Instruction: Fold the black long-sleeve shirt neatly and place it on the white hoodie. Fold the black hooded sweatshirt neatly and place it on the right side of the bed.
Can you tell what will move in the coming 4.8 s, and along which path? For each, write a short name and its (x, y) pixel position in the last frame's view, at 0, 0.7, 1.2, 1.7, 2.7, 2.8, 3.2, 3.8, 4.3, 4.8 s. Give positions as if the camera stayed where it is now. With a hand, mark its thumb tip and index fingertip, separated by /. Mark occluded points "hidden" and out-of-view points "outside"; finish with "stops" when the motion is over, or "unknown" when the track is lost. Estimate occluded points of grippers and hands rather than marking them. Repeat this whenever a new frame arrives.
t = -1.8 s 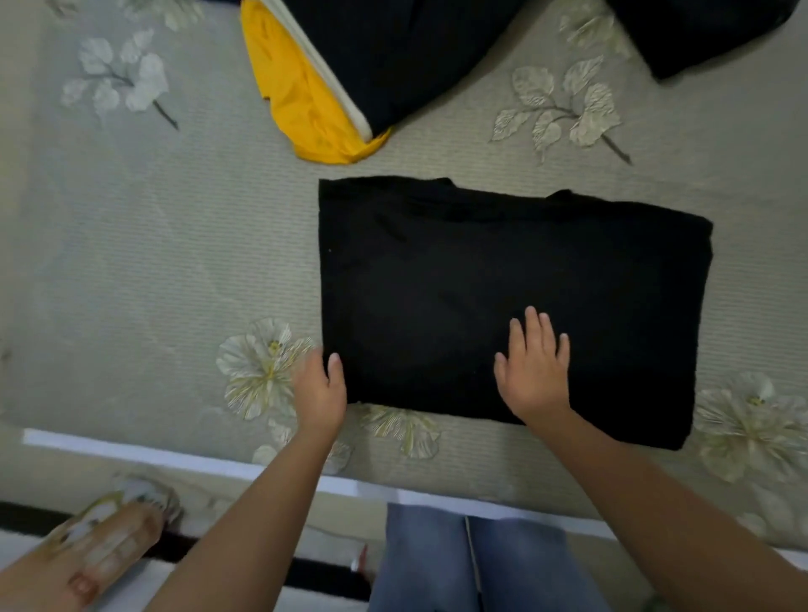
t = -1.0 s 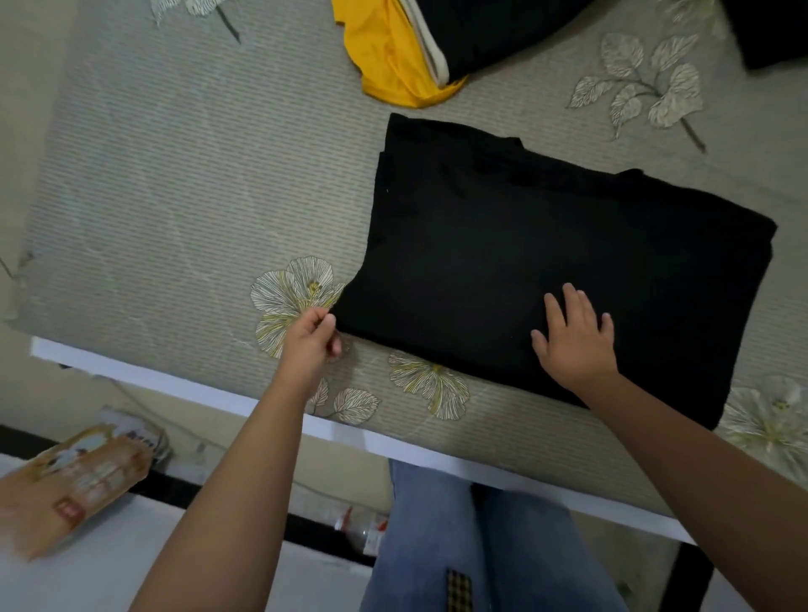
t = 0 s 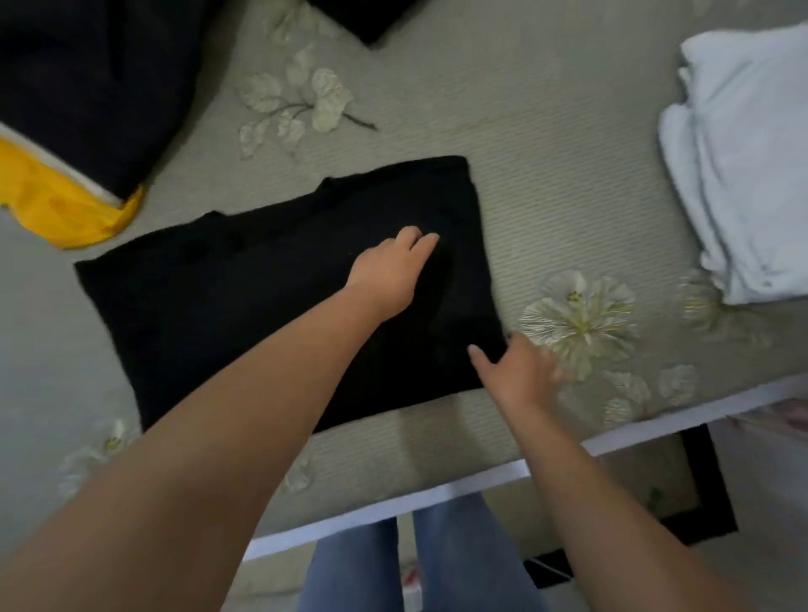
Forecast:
black long-sleeve shirt: (297, 284) (433, 309) (361, 352) (358, 347) (493, 321) (575, 305) outside outside (793, 164) (793, 164)
left hand: (404, 273)/(431, 221) (479, 157)/(489, 143) (238, 393)/(266, 373) (262, 416)/(297, 368) (443, 290)/(512, 224) (569, 261)/(643, 189) outside (617, 215)/(620, 186) (316, 198)/(303, 176) (140, 269)/(107, 255)
right hand: (475, 344)/(505, 344) (634, 272)/(641, 267) (384, 520)/(383, 506) (327, 477)/(350, 411) (611, 424)/(654, 340) (731, 412)/(781, 322) outside (752, 254)/(790, 209) (418, 181)/(417, 138) (208, 198)/(203, 162)

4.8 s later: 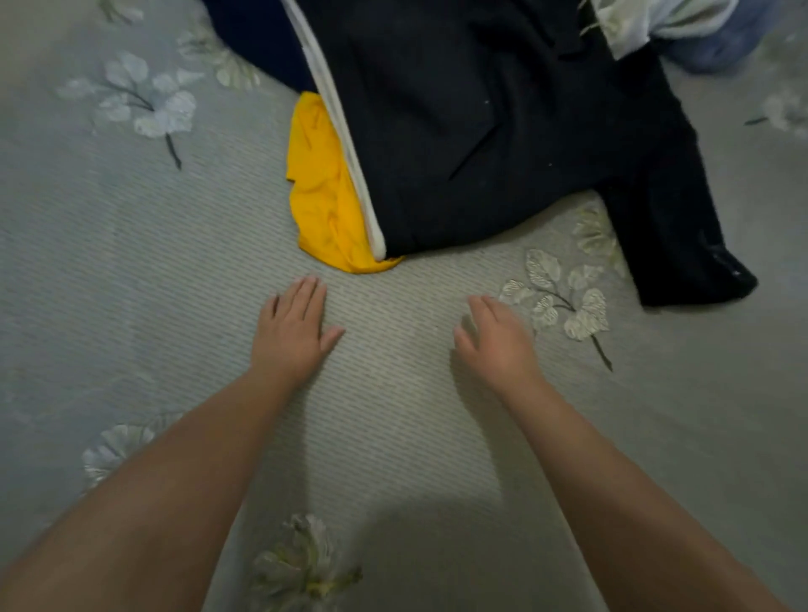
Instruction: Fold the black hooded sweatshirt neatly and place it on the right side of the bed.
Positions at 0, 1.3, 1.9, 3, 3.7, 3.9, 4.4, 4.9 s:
black sweatshirt with cream hood: (486, 114) (472, 223) (528, 448) (489, 478) (484, 509) (478, 504) (466, 499) (484, 496)
left hand: (340, 320)/(319, 282) (377, 427)/(364, 354) outside (376, 604)/(365, 577) (454, 488)/(458, 430) (467, 461)/(476, 406) (305, 440)/(315, 393) (521, 297)/(511, 268)
right hand: (457, 325)/(469, 291) (524, 427)/(535, 449) outside outside outside (660, 605)/(657, 605) (622, 434)/(632, 388) (666, 444)/(669, 453)

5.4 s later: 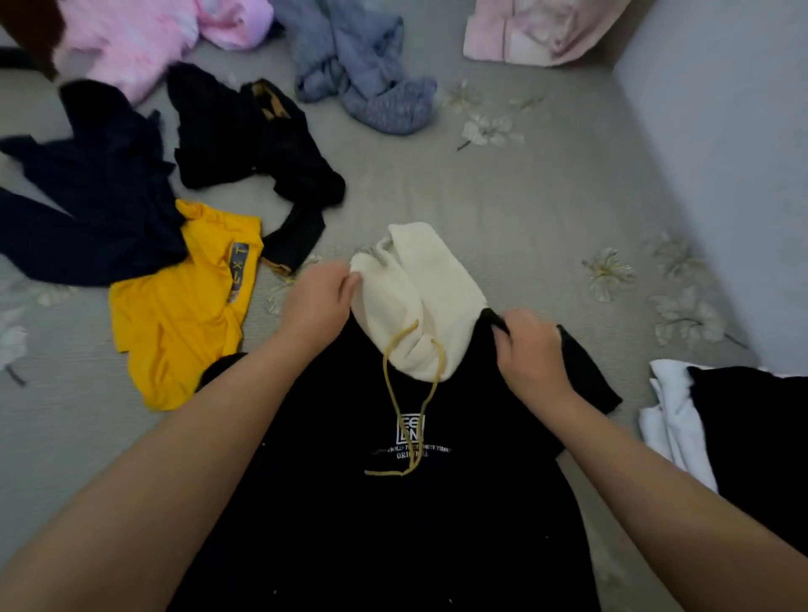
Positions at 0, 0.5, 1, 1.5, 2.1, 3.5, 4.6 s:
black sweatshirt with cream hood: (404, 511) hidden hidden hidden (362, 505) (370, 507) (367, 456)

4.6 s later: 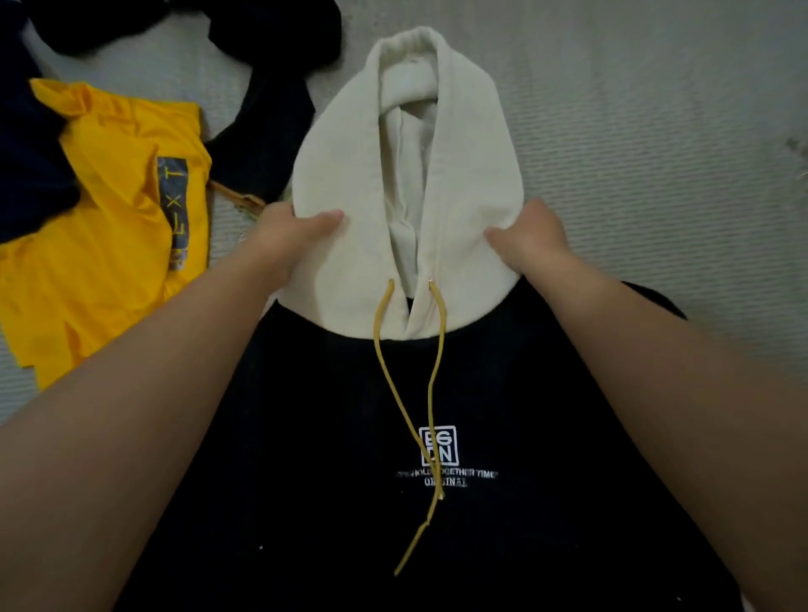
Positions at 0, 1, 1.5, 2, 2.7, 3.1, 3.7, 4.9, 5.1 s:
black sweatshirt with cream hood: (429, 505) (425, 506) (475, 523) (469, 524) (456, 533) outside (410, 550) (422, 556) (428, 537)
left hand: (339, 206)/(326, 201) (439, 451)/(423, 370) (433, 462)/(424, 367) (429, 471)/(429, 371) (424, 578)/(428, 491) (361, 580)/(351, 505) (325, 517)/(281, 454) (399, 446)/(376, 385) (398, 393)/(368, 341)
right hand: (489, 222)/(506, 214) (669, 392)/(668, 381) outside (782, 484)/outside outside (656, 571)/(627, 510) (576, 492)/(582, 416) (608, 433)/(574, 393) (626, 319)/(585, 257)

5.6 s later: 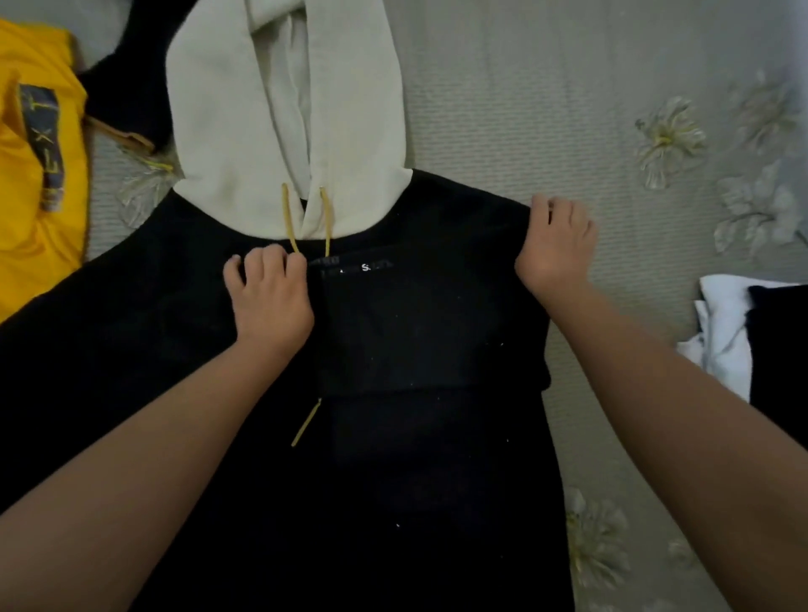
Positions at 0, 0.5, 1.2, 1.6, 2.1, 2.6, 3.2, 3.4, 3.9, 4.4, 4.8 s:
black sweatshirt with cream hood: (335, 423) (329, 425) (317, 480) (255, 570) outside (125, 585) (123, 555) (122, 550) (301, 497) (344, 481) (338, 468)
left hand: (288, 283)/(283, 270) (330, 351)/(305, 304) (49, 552)/outside outside outside outside outside outside (332, 448)/(377, 387) (277, 455)/(268, 402) (274, 362)/(267, 306)
right hand: (534, 246)/(541, 205) (477, 364)/(506, 334) (318, 521)/(304, 466) (223, 588)/(226, 522) (77, 561)/(119, 529) outside/(11, 439) (49, 485)/(57, 430) (62, 481)/(58, 428) (479, 451)/(471, 420) (402, 404)/(423, 341) (427, 379)/(440, 362)

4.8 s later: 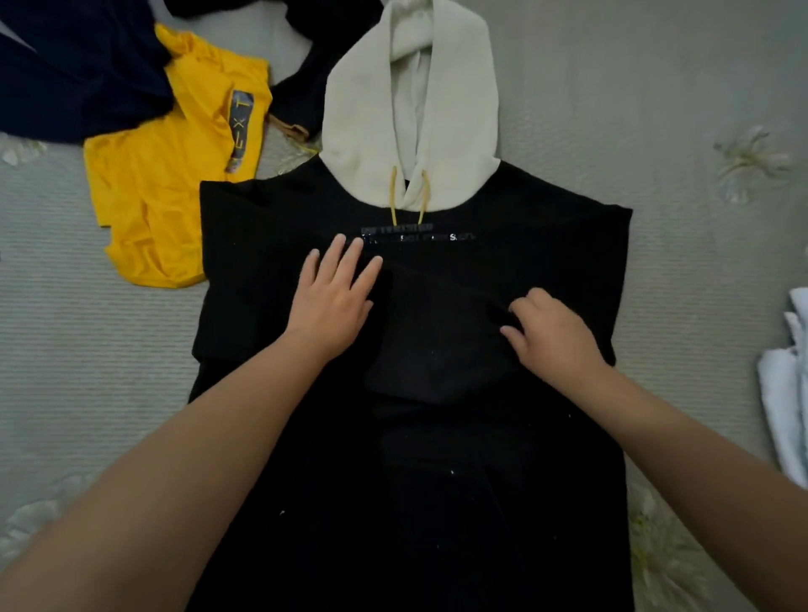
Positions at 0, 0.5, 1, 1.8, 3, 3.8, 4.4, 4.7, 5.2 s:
black sweatshirt with cream hood: (410, 397) (426, 356) (422, 358) (398, 366) (400, 328) (403, 303) (401, 419) (399, 433) (393, 471)
left hand: (371, 296)/(374, 248) (396, 221)/(399, 217) (362, 357)/(360, 290) (295, 279)/(299, 234) (335, 204)/(307, 167) (328, 186)/(306, 158) (297, 374)/(307, 366) (354, 577)/(327, 508) outside/(325, 597)
right hand: (500, 328)/(513, 316) (615, 246)/(607, 227) (491, 328)/(521, 294) (398, 334)/(414, 287) (455, 128)/(477, 113) (419, 144)/(408, 139) (466, 454)/(444, 386) (443, 578)/(440, 495) outside

